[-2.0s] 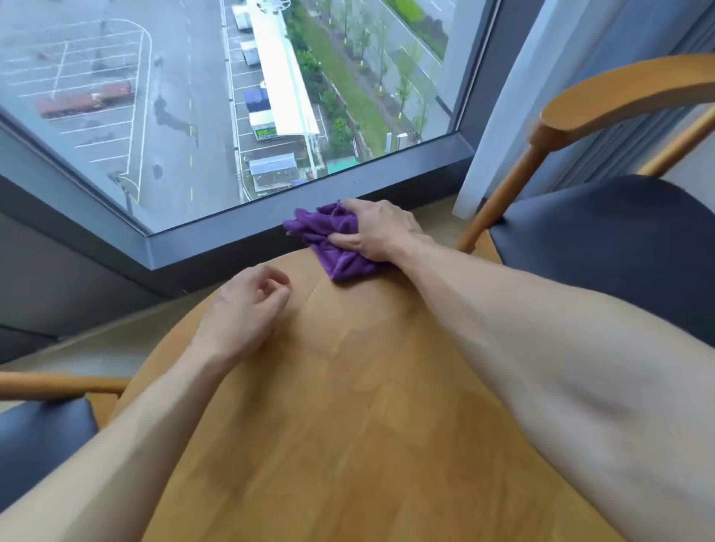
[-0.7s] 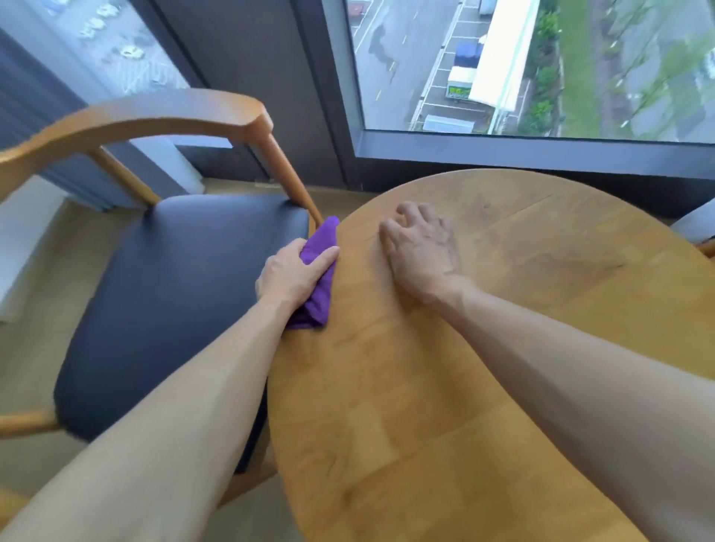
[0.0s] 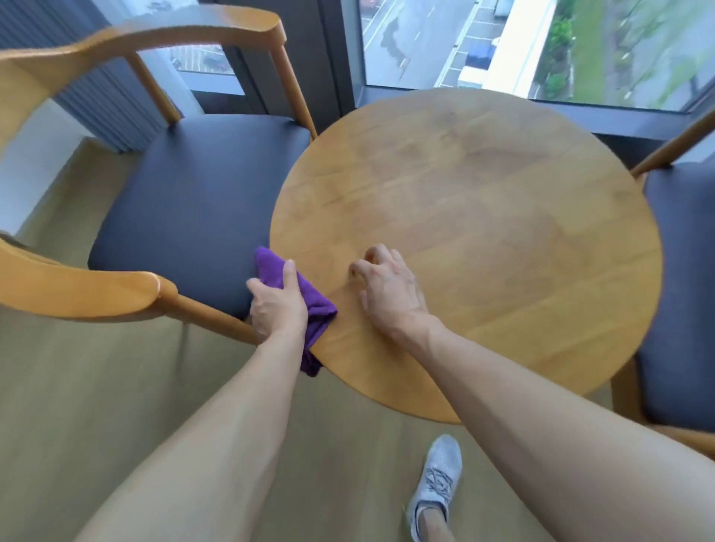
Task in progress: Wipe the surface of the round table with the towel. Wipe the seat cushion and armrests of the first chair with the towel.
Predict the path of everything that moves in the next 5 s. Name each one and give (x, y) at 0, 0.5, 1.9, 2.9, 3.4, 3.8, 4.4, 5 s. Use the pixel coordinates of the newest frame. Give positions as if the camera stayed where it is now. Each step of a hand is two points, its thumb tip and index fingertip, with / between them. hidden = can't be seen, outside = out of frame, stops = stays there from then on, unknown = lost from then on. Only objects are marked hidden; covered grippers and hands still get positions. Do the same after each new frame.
purple towel: (297, 307) (391, 386) (635, 330) (526, 194) (353, 203) (245, 180) (213, 166) (156, 150)
left hand: (284, 261)/(266, 287) (358, 358)/(352, 388) (488, 314)/(489, 275) (435, 201)/(420, 194) (327, 149)/(336, 171) (251, 159)/(245, 151) (211, 156)/(197, 143) (169, 148)/(154, 138)
right hand: (368, 282)/(355, 269) (446, 373)/(451, 368) (633, 277)/(656, 284) (461, 187)/(472, 166) (331, 158)/(340, 156) (261, 113)/(249, 135) (249, 164)/(254, 154) (255, 172)/(260, 159)

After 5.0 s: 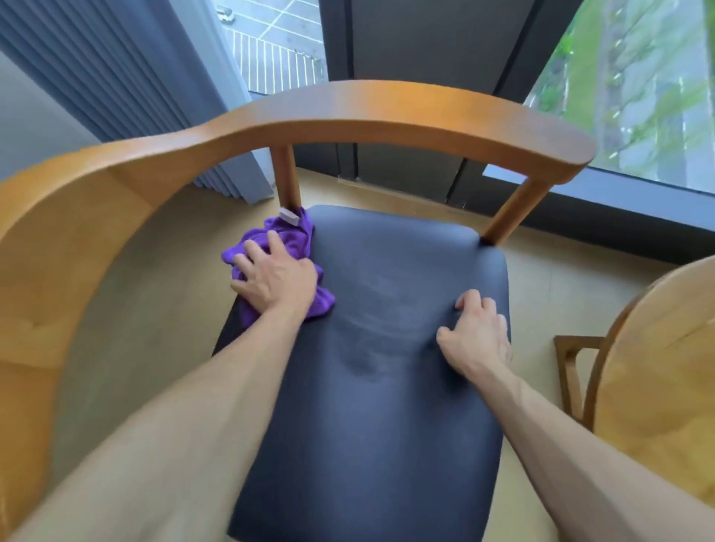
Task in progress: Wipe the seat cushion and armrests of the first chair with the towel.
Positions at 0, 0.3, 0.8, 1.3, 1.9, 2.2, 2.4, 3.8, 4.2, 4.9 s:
purple towel: (277, 264) (449, 273) (411, 242) (379, 266) (414, 336) (283, 299) (437, 356) (230, 348) (357, 426) outside
left hand: (298, 264)/(273, 243) (459, 301)/(474, 274) (437, 250)/(424, 230) (367, 289)/(387, 254) (392, 366)/(409, 330) (292, 314)/(292, 283) (456, 387)/(453, 354) (237, 359)/(223, 328) (381, 440)/(365, 394) outside
right hand: (450, 332)/(458, 312) (455, 335)/(460, 313) (474, 304)/(468, 284) (520, 310)/(509, 307) (498, 300)/(488, 294) (474, 318)/(464, 299) (477, 287)/(471, 310) (462, 329)/(468, 317) (478, 340)/(470, 340) (475, 409)/(473, 359)

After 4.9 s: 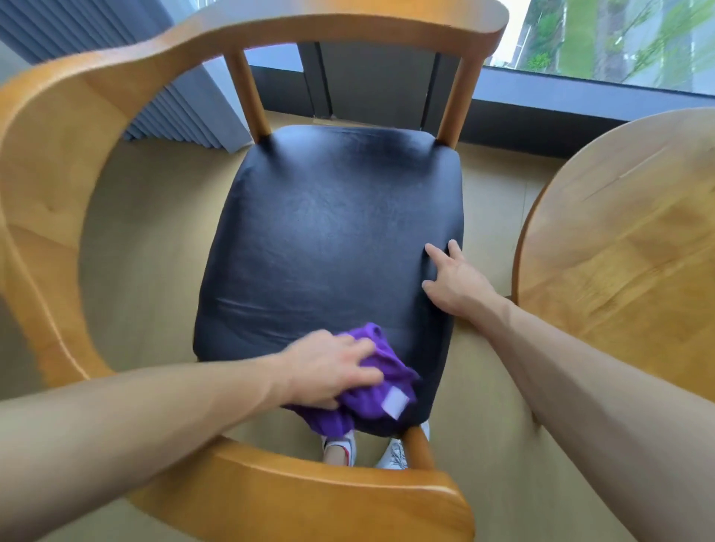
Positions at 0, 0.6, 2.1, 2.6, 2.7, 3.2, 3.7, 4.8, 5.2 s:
purple towel: (360, 383) (473, 392) (243, 199) (302, 184) (255, 176) (382, 275) (305, 200) (370, 327) (271, 216)
left hand: (334, 402)/(364, 378) (457, 404)/(475, 383) (264, 202)/(252, 178) (295, 197)/(307, 167) (249, 181)/(254, 154) (368, 297)/(388, 297) (315, 209)/(325, 190) (366, 355)/(392, 342) (264, 217)/(276, 188)
right hand: (432, 277)/(432, 240) (424, 249)/(428, 250) (434, 247)/(431, 241) (445, 253)/(441, 243) (445, 254)/(442, 243) (448, 253)/(449, 242) (435, 256)/(442, 241) (429, 254)/(442, 247) (410, 270)/(431, 241)

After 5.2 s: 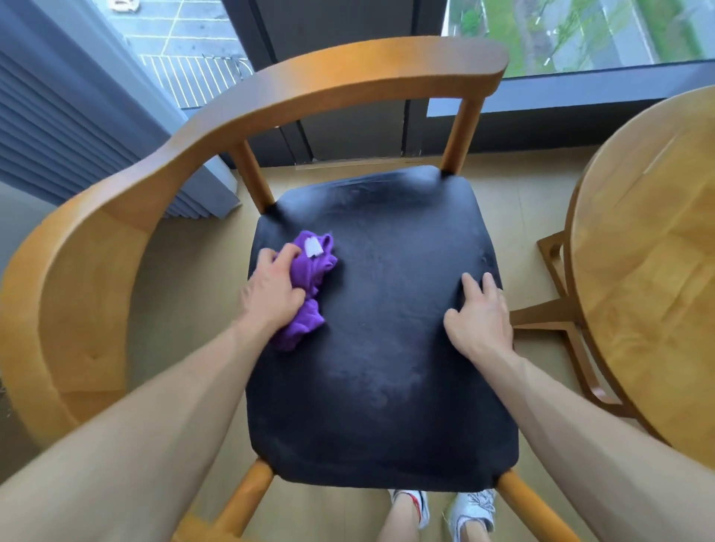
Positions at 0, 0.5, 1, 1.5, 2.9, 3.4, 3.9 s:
purple towel: (302, 288) (381, 302) (397, 311) (386, 317) (97, 134) (97, 2) outside
left hand: (294, 291)/(299, 258) (365, 297)/(369, 277) (386, 303)/(377, 280) (374, 299)/(371, 277) (77, 69)/(124, 98) outside outside
right hand: (458, 310)/(468, 275) (433, 294)/(428, 289) (410, 302)/(412, 273) (412, 294)/(408, 274) (89, 89)/(66, 53) outside (346, 14)/outside

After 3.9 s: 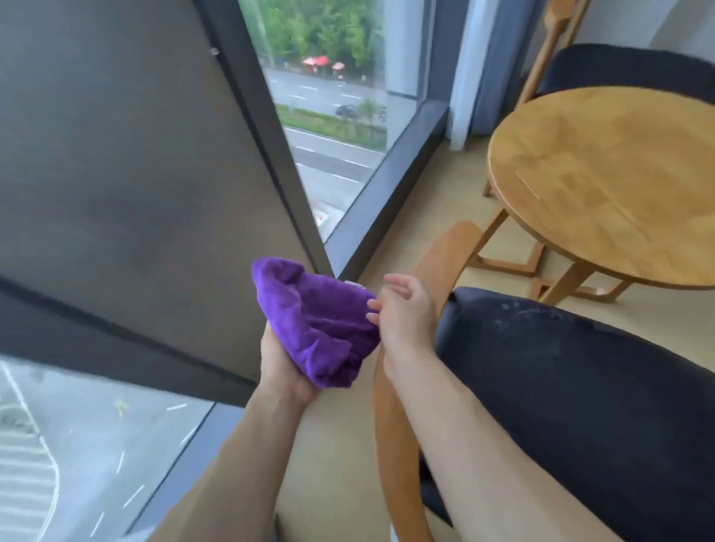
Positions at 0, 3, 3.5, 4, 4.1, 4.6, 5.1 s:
purple towel: (317, 321) (439, 271) (403, 277) (332, 392) (328, 424) (378, 464) (384, 473)
right hand: (389, 297)/(378, 275) (447, 293)/(461, 283) (408, 303)/(413, 298) (313, 443)/(328, 433) (313, 476)/(325, 470) (408, 496)/(425, 483) (415, 502)/(415, 475)

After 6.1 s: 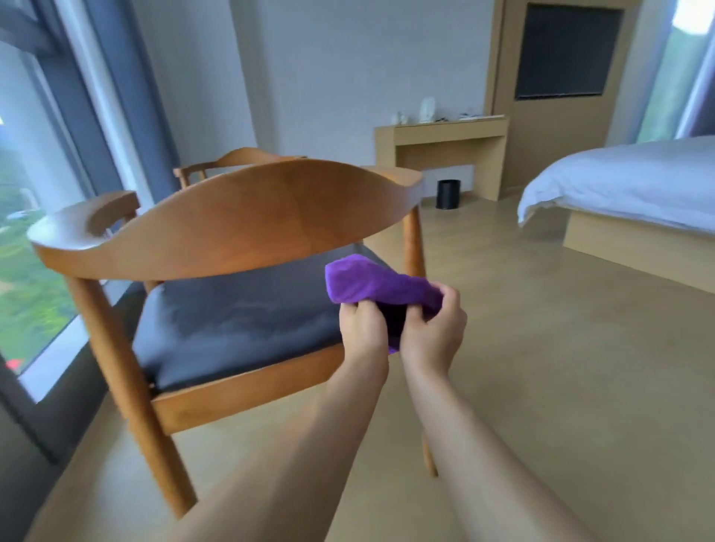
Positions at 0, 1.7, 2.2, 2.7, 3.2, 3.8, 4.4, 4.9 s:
purple towel: (382, 293) (419, 270) (439, 50) (289, 131) (329, 203) (353, 223) (343, 206) (334, 207)
right hand: (417, 306)/(426, 285) (437, 277)/(427, 265) (461, 72)/(459, 53) (318, 137)/(315, 123) (345, 205)/(354, 198) (364, 225)/(369, 223) (359, 205)/(369, 202) (346, 220)/(347, 217)

